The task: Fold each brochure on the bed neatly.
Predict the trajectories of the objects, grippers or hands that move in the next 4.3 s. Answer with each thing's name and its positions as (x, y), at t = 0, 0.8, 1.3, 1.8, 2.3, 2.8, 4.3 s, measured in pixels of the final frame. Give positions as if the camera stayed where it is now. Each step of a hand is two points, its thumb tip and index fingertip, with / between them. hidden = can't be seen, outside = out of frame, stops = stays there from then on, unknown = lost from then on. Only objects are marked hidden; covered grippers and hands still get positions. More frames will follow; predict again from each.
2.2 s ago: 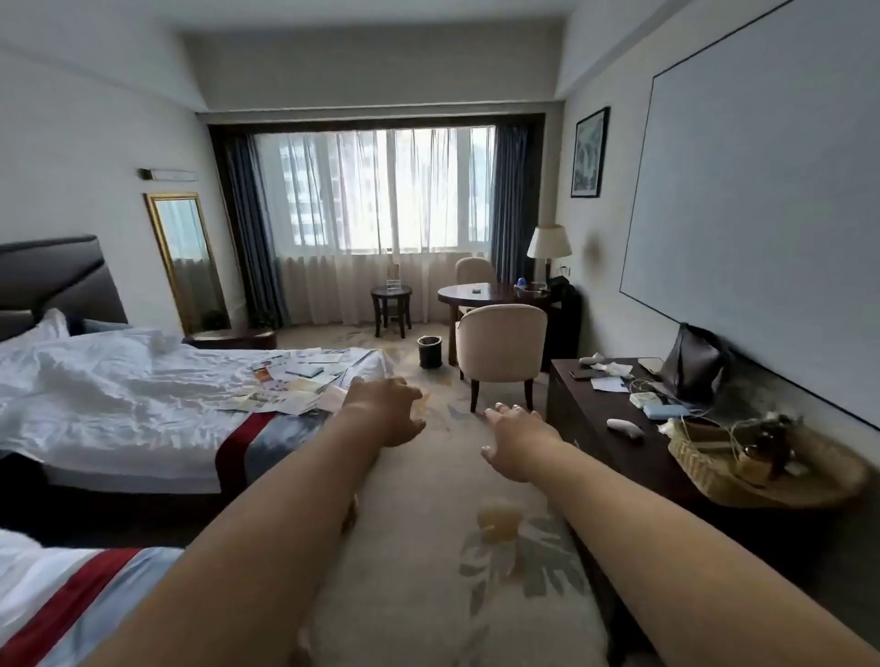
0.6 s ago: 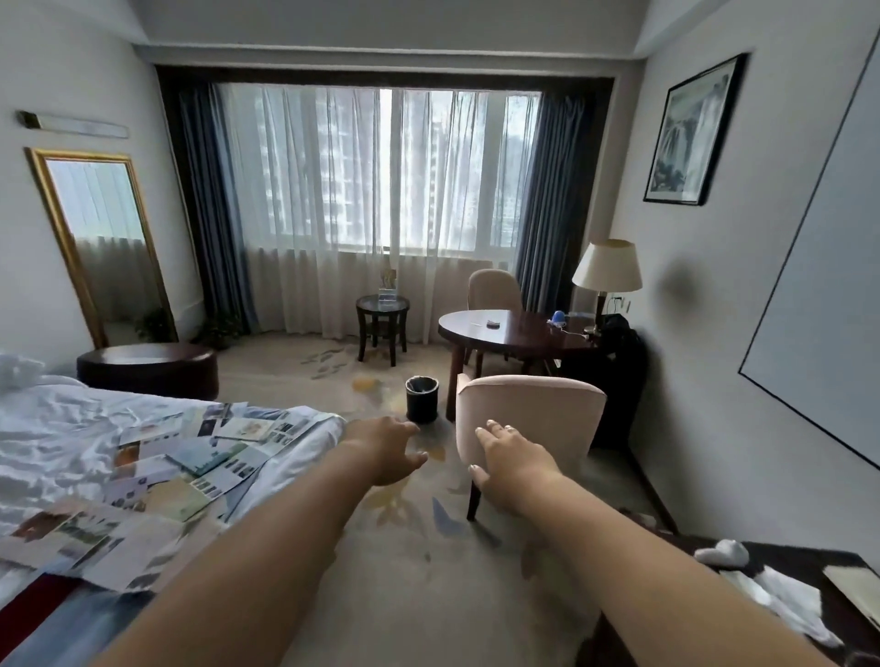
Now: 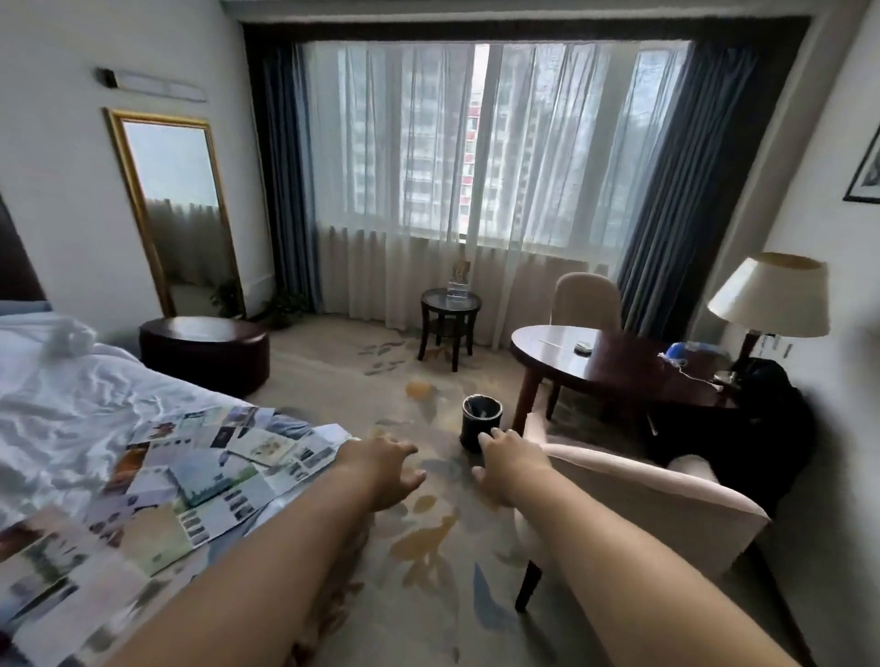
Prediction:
pink brochure with red monument cover: (55, 591) (55, 591) (55, 591) (55, 591) (55, 591) (102, 557) (129, 560)
left hand: (427, 473)/(417, 448) (155, 372)/(141, 374) (84, 414)/(59, 424) (129, 516)/(90, 538) (176, 565)/(106, 609) (147, 627)/(93, 615) (37, 641)/outside
right hand: (475, 465)/(485, 444) (183, 368)/(180, 356) (100, 402)/(91, 397) (130, 503)/(120, 506) (131, 575)/(102, 580) (136, 577)/(120, 570) (78, 626)/(67, 612)

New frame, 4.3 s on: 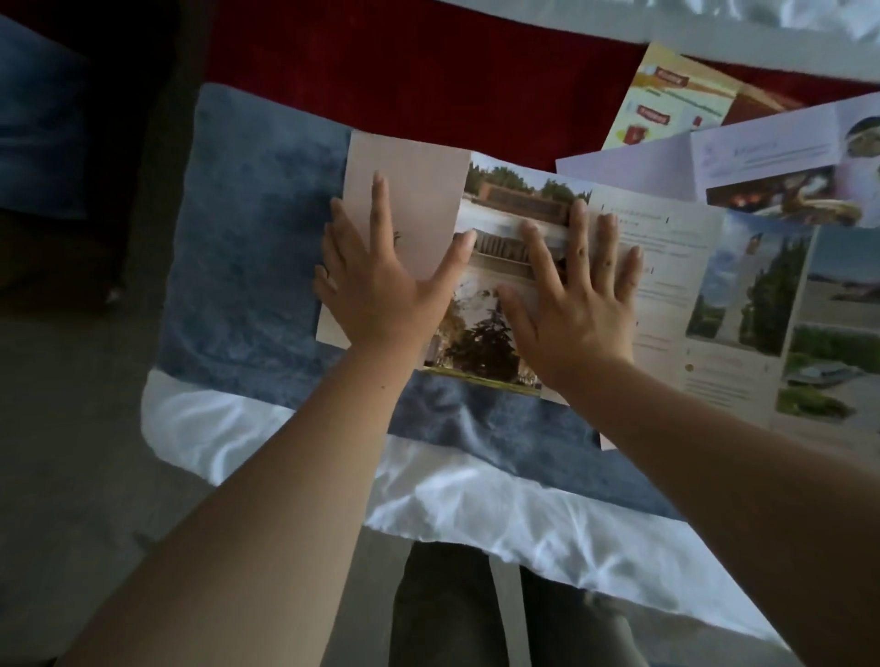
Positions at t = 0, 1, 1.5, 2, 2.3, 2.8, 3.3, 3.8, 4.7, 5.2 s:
pink brochure with red monument cover: (674, 289) (759, 326) (756, 335) (633, 299) (543, 279) (545, 274) (576, 294) (659, 334) (673, 334) (650, 340)
left hand: (466, 233)/(376, 175) (680, 324)/(640, 219) (715, 342)/(665, 255) (520, 300)/(468, 219) (417, 285)/(358, 214) (425, 294)/(344, 227) (461, 318)/(408, 230) (608, 359)/(542, 237) (569, 367)/(518, 292) (558, 378)/(532, 279)
right hand: (510, 282)/(540, 220) (671, 346)/(714, 282) (728, 388)/(762, 322) (548, 349)/(560, 282) (461, 330)/(455, 269) (497, 320)/(527, 257) (531, 337)/(545, 277) (659, 388)/(681, 319) (584, 397)/(618, 334) (592, 415)/(584, 341)

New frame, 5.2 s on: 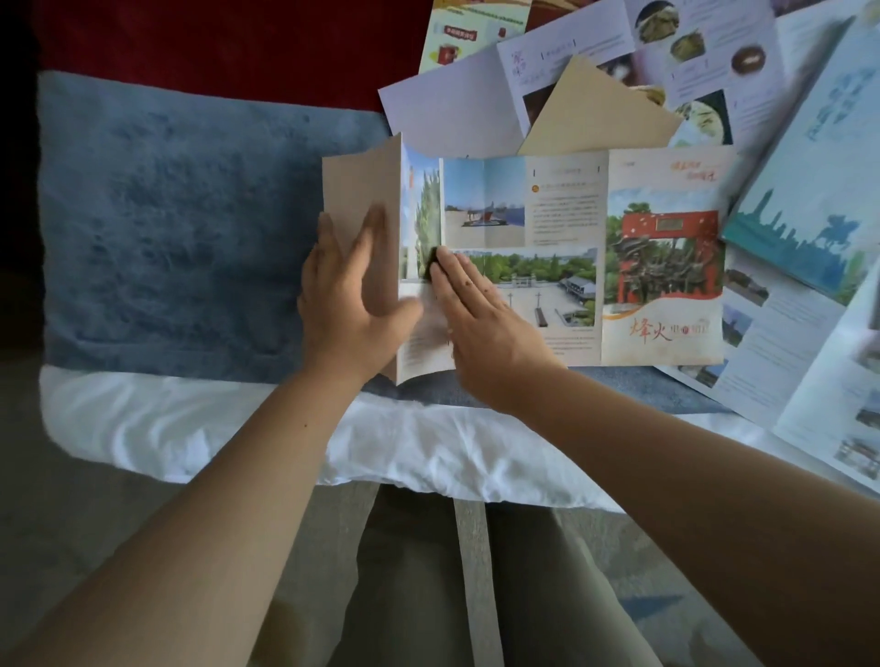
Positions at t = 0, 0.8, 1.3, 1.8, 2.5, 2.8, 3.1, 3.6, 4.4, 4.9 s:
pink brochure with red monument cover: (523, 259) (319, 273) (379, 269) (374, 269) (358, 272) (362, 276) (321, 263) (253, 237) (198, 257) (206, 251)
left hand: (408, 295)/(366, 204) (222, 304)/(171, 220) (379, 286)/(323, 222) (389, 292)/(323, 229) (313, 325)/(277, 278) (343, 349)/(287, 290) (316, 318)/(284, 266) (195, 281)/(220, 217) (209, 301)/(187, 254) (202, 289)/(176, 247)
right hand: (464, 332)/(439, 261) (392, 306)/(407, 239) (421, 316)/(430, 253) (406, 307)/(447, 246) (373, 313)/(413, 252) (377, 333)/(417, 271) (327, 328)/(350, 266) (236, 321)/(247, 243) (216, 328)/(200, 244) (206, 289)/(211, 229)

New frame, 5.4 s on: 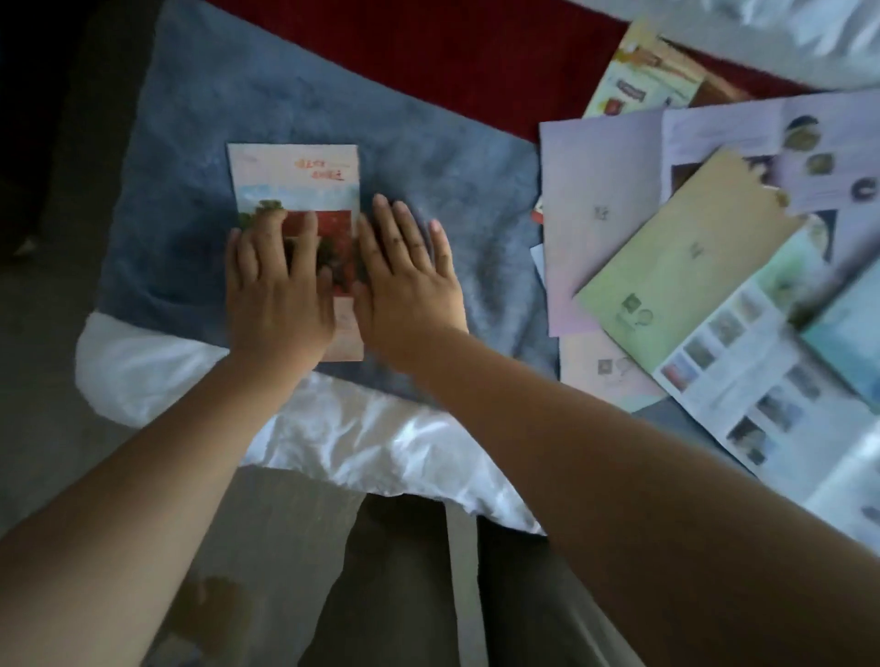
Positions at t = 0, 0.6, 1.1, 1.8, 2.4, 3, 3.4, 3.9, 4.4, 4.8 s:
green and tan brochure with blossom cover: (770, 364) (770, 364) (739, 398) (648, 342) (657, 348) (715, 375) (744, 386) (729, 377) (599, 320) (544, 299)
left hand: (319, 264)/(298, 213) (722, 358)/(762, 300) (659, 361)/(688, 301) (507, 332)/(455, 234) (531, 303)/(479, 205) (637, 382)/(648, 278) (700, 400)/(734, 313) (682, 365)/(705, 313) (509, 314)/(524, 259) (433, 295)/(433, 233)
right hand: (362, 276)/(370, 213) (729, 368)/(789, 335) (699, 405)/(747, 370) (567, 344)/(603, 301) (601, 346)/(639, 297) (654, 408)/(697, 355) (724, 449)/(773, 403) (709, 439)/(760, 395) (569, 396)/(598, 336) (532, 378)/(549, 319)

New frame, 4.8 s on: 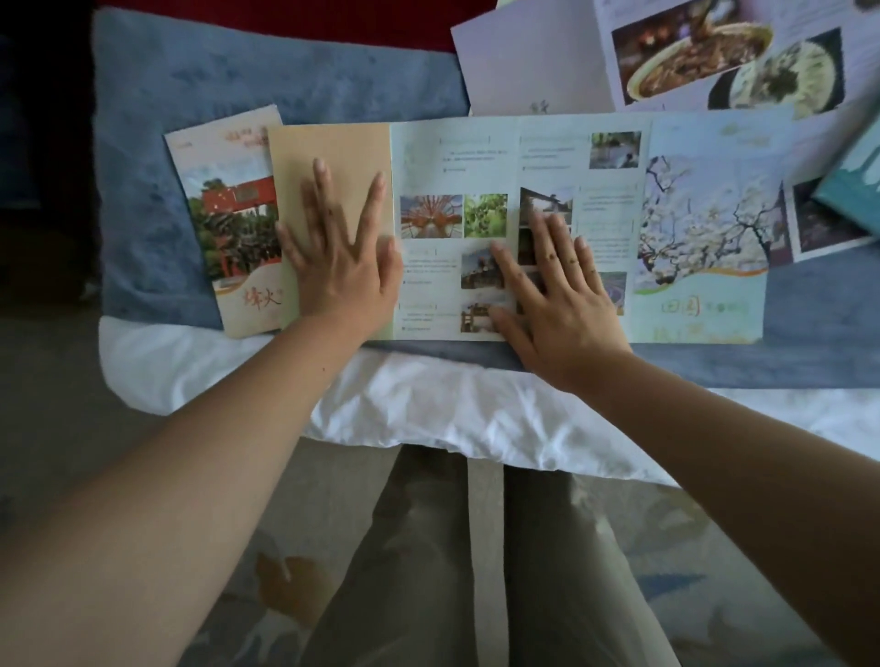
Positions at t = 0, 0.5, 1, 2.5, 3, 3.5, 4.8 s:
green and tan brochure with blossom cover: (523, 228) (505, 220) (504, 224) (554, 224) (579, 224) (631, 230) (623, 211)
left hand: (385, 240)/(368, 175) (362, 226)/(316, 174) (358, 218)/(281, 161) (407, 201)/(336, 148) (526, 249)/(482, 139) (611, 267)/(616, 180) (628, 253)/(614, 171)
right hand: (498, 304)/(507, 239) (532, 288)/(542, 223) (532, 290)/(542, 225) (535, 287)/(543, 227) (563, 296)/(598, 218) (648, 302)/(682, 232) (653, 242)/(654, 187)

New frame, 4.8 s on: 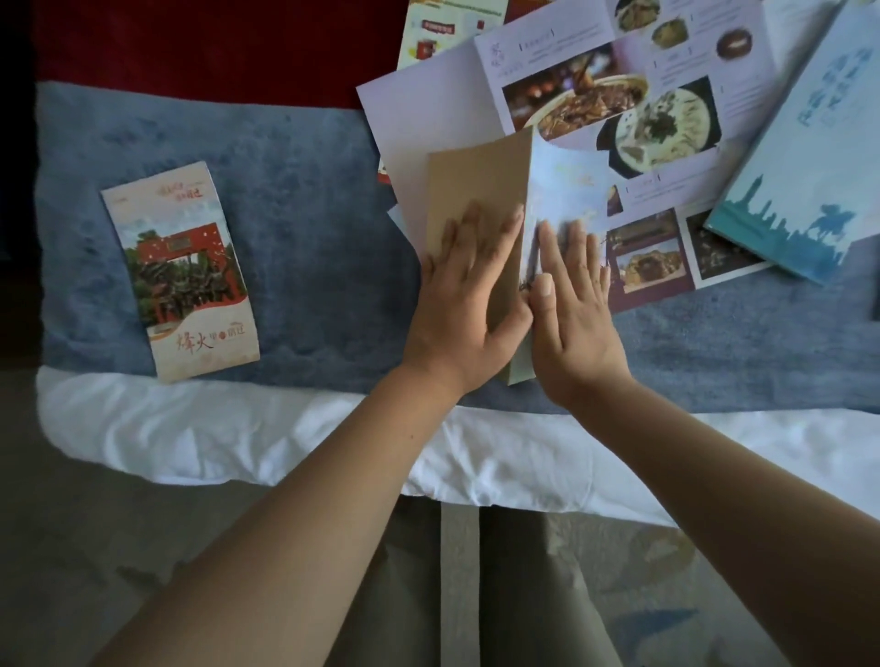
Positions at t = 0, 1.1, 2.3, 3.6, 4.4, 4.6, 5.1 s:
green and tan brochure with blossom cover: (520, 248) (320, 243) (187, 252) (196, 234) (194, 264) stops
purple food brochure: (633, 103) (633, 103) (633, 103) (633, 103) (633, 103) (698, 98) (643, 135)
left hand: (527, 287)/(508, 211) (322, 291)/(296, 239) (168, 274)/(145, 236) (202, 269)/(170, 230) (495, 218)/(470, 151) (574, 191)/(546, 118) (518, 216)/(451, 137)
right hand: (546, 276)/(550, 224) (343, 307)/(353, 243) (227, 336)/(219, 278) (211, 286)/(215, 231) (542, 235)/(580, 173) (610, 223)/(654, 163) (551, 275)/(576, 215)

